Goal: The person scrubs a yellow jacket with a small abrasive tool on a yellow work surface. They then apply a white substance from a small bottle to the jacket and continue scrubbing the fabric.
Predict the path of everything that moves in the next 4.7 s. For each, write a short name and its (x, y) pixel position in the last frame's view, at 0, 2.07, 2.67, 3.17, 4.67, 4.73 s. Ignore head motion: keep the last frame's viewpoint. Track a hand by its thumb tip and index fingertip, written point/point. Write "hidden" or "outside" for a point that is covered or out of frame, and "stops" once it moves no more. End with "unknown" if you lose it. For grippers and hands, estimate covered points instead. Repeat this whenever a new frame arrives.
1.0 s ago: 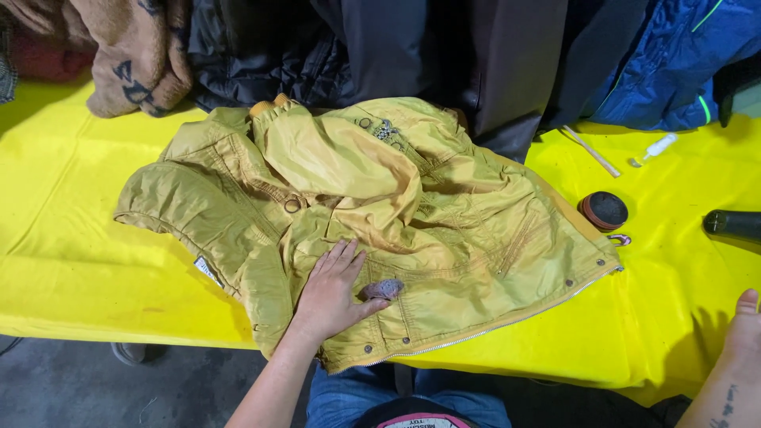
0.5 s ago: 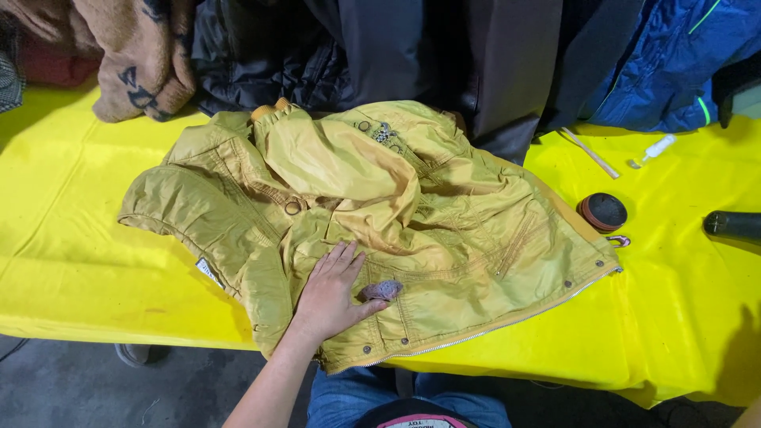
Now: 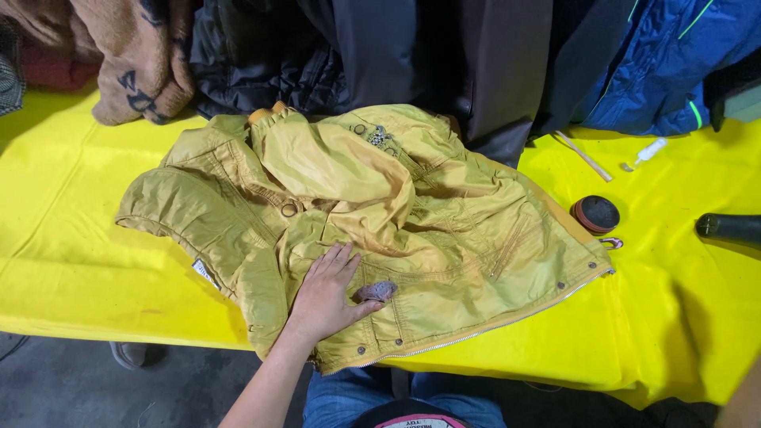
small purple-grey scrubbing pad: (377, 290) (377, 290) (377, 290) (383, 286) (384, 313) (386, 314)
left hand: (381, 310)/(358, 258) outside outside outside (379, 337)/(367, 277) (380, 343)/(366, 276)
right hand: (712, 228)/(706, 225) (423, 306)/(426, 303) (436, 313)/(437, 314) (415, 290)/(414, 269) (381, 315)/(381, 314) (381, 314)/(380, 313)

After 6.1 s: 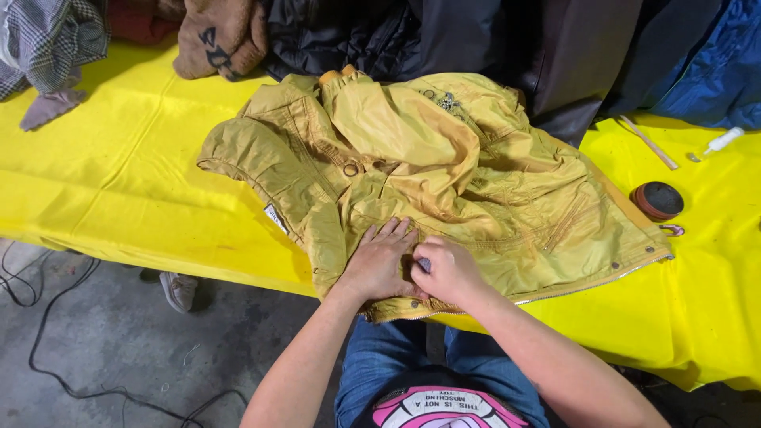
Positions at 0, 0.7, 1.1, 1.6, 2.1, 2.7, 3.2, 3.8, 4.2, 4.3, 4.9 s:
small purple-grey scrubbing pad: (423, 265) (423, 273) (432, 258) (425, 260) (437, 246) (439, 258) (435, 286) (439, 290) (458, 244) (460, 230) (445, 240)
left hand: (428, 302)/(417, 233) (423, 300)/(416, 234) (431, 302)/(416, 235) (428, 299)/(416, 234) (434, 294)/(418, 235) (412, 260)/(417, 234) (410, 260)/(418, 234) (413, 259)/(417, 233) (435, 258)/(432, 223) (440, 251)/(436, 216) (426, 243)/(427, 212)
right hand: (413, 268)/(417, 266) (411, 278)/(414, 275) (418, 262)/(422, 261) (413, 265)/(416, 263) (420, 256)/(419, 250) (424, 266)/(423, 263) (422, 289)/(423, 289) (428, 291)/(427, 292) (440, 247)/(440, 243) (443, 236)/(441, 234) (430, 244)/(431, 235)

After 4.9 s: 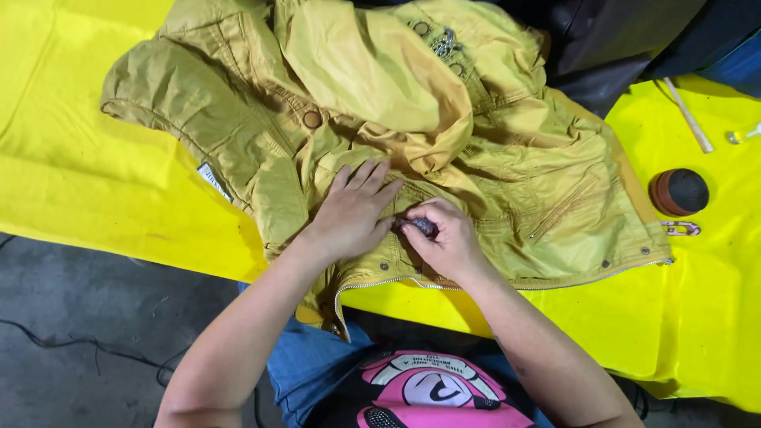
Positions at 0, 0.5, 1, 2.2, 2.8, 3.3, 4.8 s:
small purple-grey scrubbing pad: (421, 226) (406, 274) (399, 273) (399, 266) (412, 252) stops
small white spray bottle: (749, 133) (749, 133) (749, 133) (749, 133) outside outside (487, 206)
left hand: (399, 225)/(405, 185) (387, 290)/(387, 214) (386, 289)/(386, 215) (384, 290)/(386, 214) (374, 272)/(367, 207) (373, 263)/(364, 209) (496, 246)/(488, 185)
right hand: (404, 228)/(406, 217) (394, 266)/(397, 266) (387, 270)/(392, 271) (384, 269)/(388, 265) outside (756, 116)/outside (511, 211)/(487, 195)

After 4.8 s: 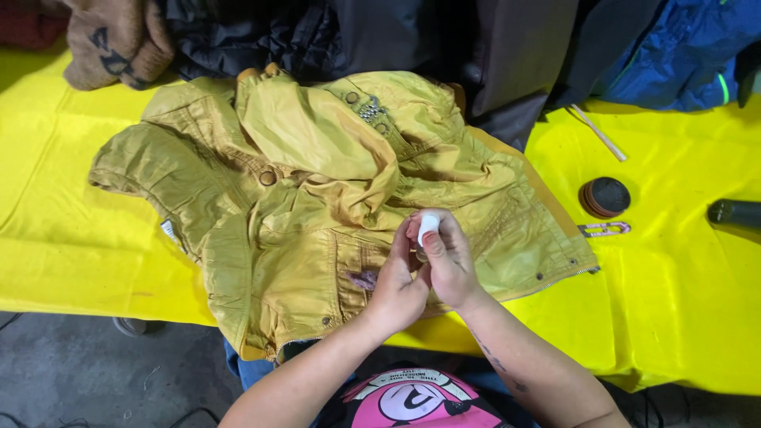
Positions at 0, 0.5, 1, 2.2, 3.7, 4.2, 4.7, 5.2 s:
small white spray bottle: (427, 229) (433, 228) (428, 232) (415, 240) (615, 247) (575, 245) (583, 236) (583, 233)
small clear bottle cap: hidden (535, 157) (557, 133) (549, 141) stops
left hand: (433, 263)/(419, 212) (434, 248)/(436, 238) (432, 254)/(434, 243) (431, 258)/(430, 266) (431, 270)/(424, 223) (427, 271)/(420, 228) stops
right hand: (433, 230)/(417, 220) (522, 163)/(527, 155) (549, 134)/(557, 130) (406, 256)/(403, 238) (612, 255)/(620, 229) (563, 254)/(570, 217) (569, 238)/(577, 218) (571, 236)/(577, 219)

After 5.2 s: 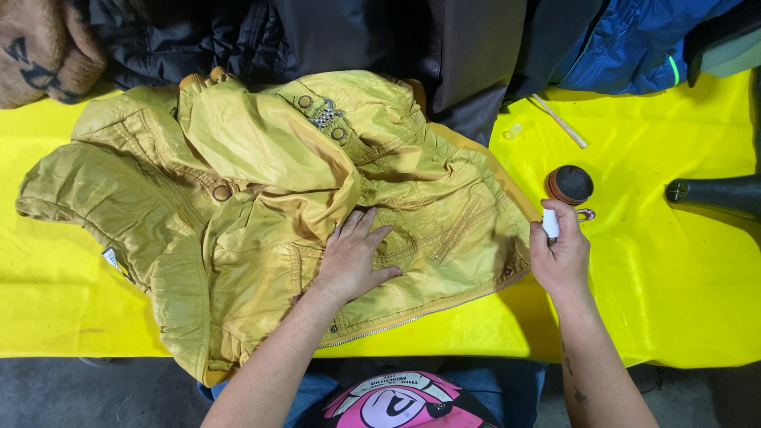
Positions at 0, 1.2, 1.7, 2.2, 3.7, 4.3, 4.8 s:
small purple-grey scrubbing pad: (312, 301) (312, 301) (312, 301) (312, 301) (312, 301) (312, 301) (223, 281)
small white spray bottle: (551, 225) (543, 231) (544, 240) (537, 235) (520, 237) (372, 255) (325, 272)
left hand: (401, 273)/(389, 231) (400, 274)/(390, 230) (400, 273)/(390, 230) (400, 272)/(390, 230) (339, 287)/(324, 256) (312, 297)/(294, 274) (253, 285)/(255, 293)
right hand: (541, 227)/(545, 209) (532, 235)/(537, 217) (548, 253)/(534, 214) (550, 229)/(525, 200) (512, 235)/(513, 221) (368, 254)/(351, 245) (320, 273)/(298, 265)

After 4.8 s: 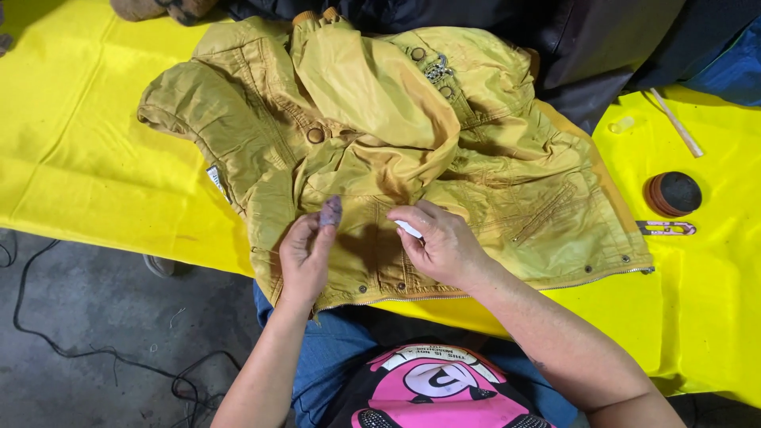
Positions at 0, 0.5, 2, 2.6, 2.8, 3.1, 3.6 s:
small purple-grey scrubbing pad: (331, 213) (323, 213) (347, 206) (364, 209) stops
small white spray bottle: (408, 228) (403, 244) (710, 206) (692, 134) (689, 127) (692, 133) (692, 133)
left hand: (332, 228)/(332, 237) (320, 226)/(321, 239) (338, 221)/(338, 226) (346, 227)/(341, 225) (350, 228)/(345, 223) stops
right hand: (402, 229)/(386, 216) (398, 244)/(383, 233) (686, 202)/(709, 186) (677, 130)/(697, 125) (672, 126)/(694, 118) (696, 113)/(742, 102) (613, 124)/(620, 111)

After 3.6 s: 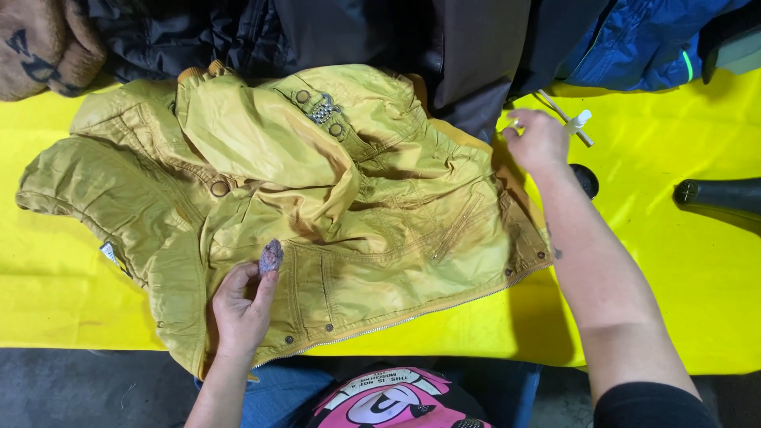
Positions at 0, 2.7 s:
small purple-grey scrubbing pad: (271, 257) (496, 214)
small clear bottle cap: (515, 126) (526, 103)
right hand: (510, 125)/(514, 112) (484, 211)/(491, 202)

